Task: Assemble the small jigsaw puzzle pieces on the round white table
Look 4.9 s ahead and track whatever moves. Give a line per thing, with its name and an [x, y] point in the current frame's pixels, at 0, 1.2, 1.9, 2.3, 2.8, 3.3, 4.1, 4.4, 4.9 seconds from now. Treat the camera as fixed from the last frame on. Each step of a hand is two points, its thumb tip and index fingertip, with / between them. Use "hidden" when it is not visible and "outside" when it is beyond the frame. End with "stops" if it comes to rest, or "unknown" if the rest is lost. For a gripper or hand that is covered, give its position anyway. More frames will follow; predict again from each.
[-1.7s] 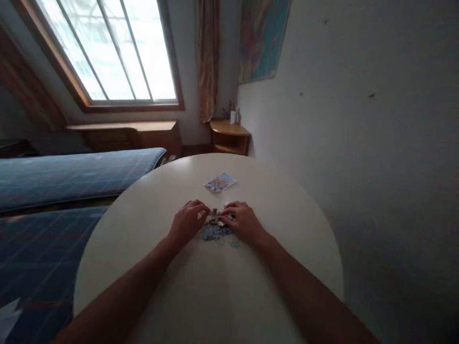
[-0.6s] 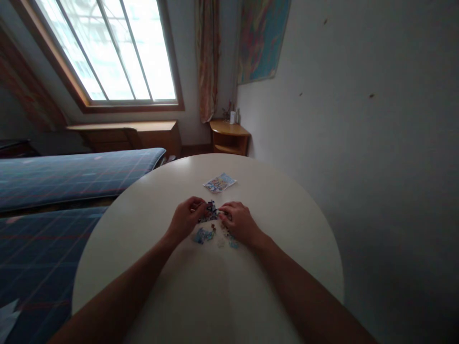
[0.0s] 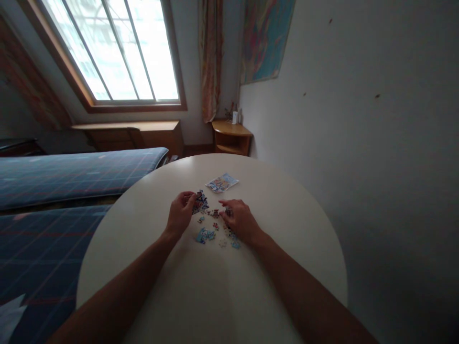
small jigsaw puzzle pieces: [212, 218] [220, 227] [218, 223] stops
left hand: [199, 193]/[196, 195] [217, 216]/[214, 220] [212, 205]/[208, 208] [216, 208]/[214, 210] [220, 211]/[216, 212] [222, 215]/[218, 212] [221, 215]/[217, 213] [221, 213]/[215, 213] [220, 211]/[216, 213]
right hand: [220, 213]/[218, 203] [229, 208]/[225, 208] [228, 216]/[225, 206] [223, 211]/[220, 205] [221, 210]/[220, 209] [222, 210]/[222, 209] [224, 207]/[222, 210] [220, 216]/[219, 213] [221, 212]/[221, 212]

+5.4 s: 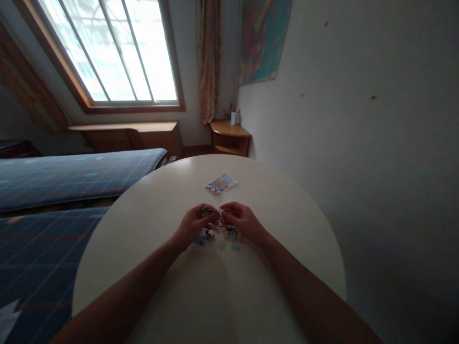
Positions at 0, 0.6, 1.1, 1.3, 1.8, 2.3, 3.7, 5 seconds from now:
right hand: [221, 213]/[219, 210] [220, 214]/[217, 213] [217, 219]/[214, 217] [218, 216]/[217, 220] [219, 216]/[220, 220] [220, 216]/[219, 212] [221, 217]/[222, 215] [222, 221]/[222, 218]

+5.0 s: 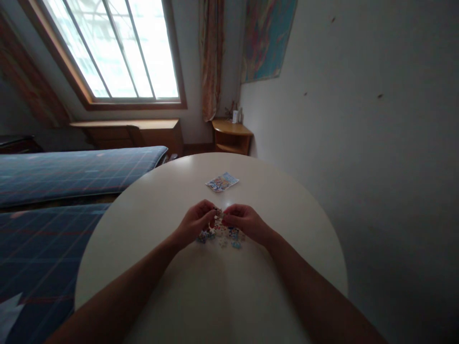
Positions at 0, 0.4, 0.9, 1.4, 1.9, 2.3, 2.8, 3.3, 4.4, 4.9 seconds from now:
small jigsaw puzzle pieces: [219, 227] [220, 227] [220, 228] [221, 227] [223, 226] [221, 226] [208, 223] [220, 229] [215, 217] [216, 220]
left hand: [218, 211]/[214, 214] [217, 209]/[212, 212] [220, 213]/[219, 214] [220, 211]/[218, 212] [218, 212]/[217, 210] [213, 209]/[212, 208] [202, 208]/[207, 206] [218, 215]/[218, 215] [207, 230]/[205, 227] [212, 222]/[210, 225]
right hand: [224, 219]/[224, 216] [223, 219]/[224, 216] [222, 220]/[225, 217] [223, 220]/[227, 218] [223, 215]/[230, 214] [223, 212]/[225, 210] [209, 237]/[207, 233] [218, 214]/[219, 211] [206, 237]/[206, 230] [213, 220]/[214, 223]

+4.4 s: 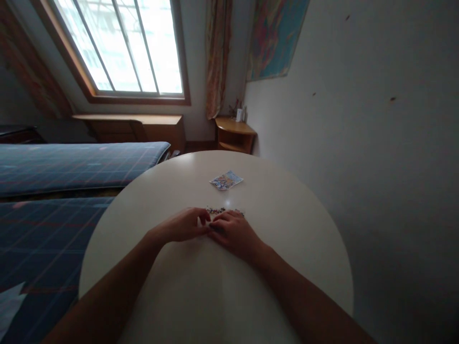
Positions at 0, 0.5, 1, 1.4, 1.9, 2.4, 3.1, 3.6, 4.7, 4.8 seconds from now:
small jigsaw puzzle pieces: [219, 215] [220, 218] [225, 224] [224, 225] [221, 221] [232, 220] [233, 219] [232, 216] [220, 216] [220, 216]
left hand: [211, 228]/[208, 225] [216, 220]/[214, 224] [221, 211]/[218, 216] [218, 210]/[218, 212] [217, 219]/[220, 216] [227, 235]/[231, 224] [222, 218]/[224, 214] [220, 222]/[222, 218] [213, 209]/[214, 208] [214, 213]/[215, 207]
right hand: [210, 235]/[209, 228] [217, 218]/[217, 222] [224, 214]/[222, 209] [226, 215]/[223, 212] [225, 226]/[223, 225] [239, 238]/[233, 218] [245, 209]/[238, 206] [243, 226]/[241, 223] [224, 231]/[223, 215] [222, 230]/[221, 219]

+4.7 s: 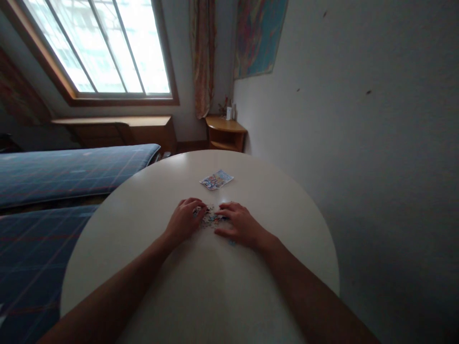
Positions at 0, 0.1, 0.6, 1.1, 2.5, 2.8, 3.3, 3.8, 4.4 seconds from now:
small jigsaw puzzle pieces: [212, 216] [211, 215] [217, 217] [221, 214] [203, 216] [208, 215] [218, 212] [222, 214] [201, 218]
left hand: [204, 209]/[205, 208] [205, 213]/[206, 207] [202, 215]/[209, 212] [212, 222]/[212, 205] [180, 203]/[184, 201] [185, 202]/[191, 198] [200, 213]/[196, 196] [208, 222]/[212, 206] [190, 202]/[190, 195]
right hand: [216, 231]/[214, 214] [213, 230]/[212, 218] [226, 210]/[224, 207] [226, 218]/[227, 204] [226, 213]/[225, 200] [235, 210]/[237, 199] [201, 246]/[202, 218] [233, 214]/[240, 199] [205, 248]/[202, 221]

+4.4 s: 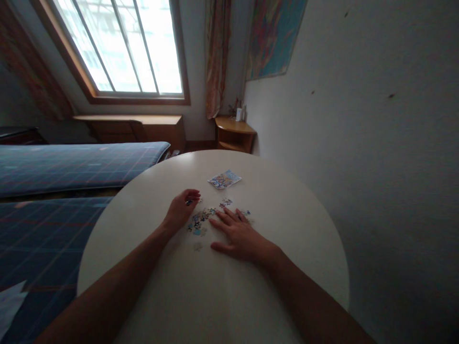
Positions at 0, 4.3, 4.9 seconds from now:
small jigsaw puzzle pieces: [208, 216] [178, 199] [178, 199]
left hand: [198, 200]/[198, 194] [218, 196]/[222, 192] [235, 193]/[231, 182]

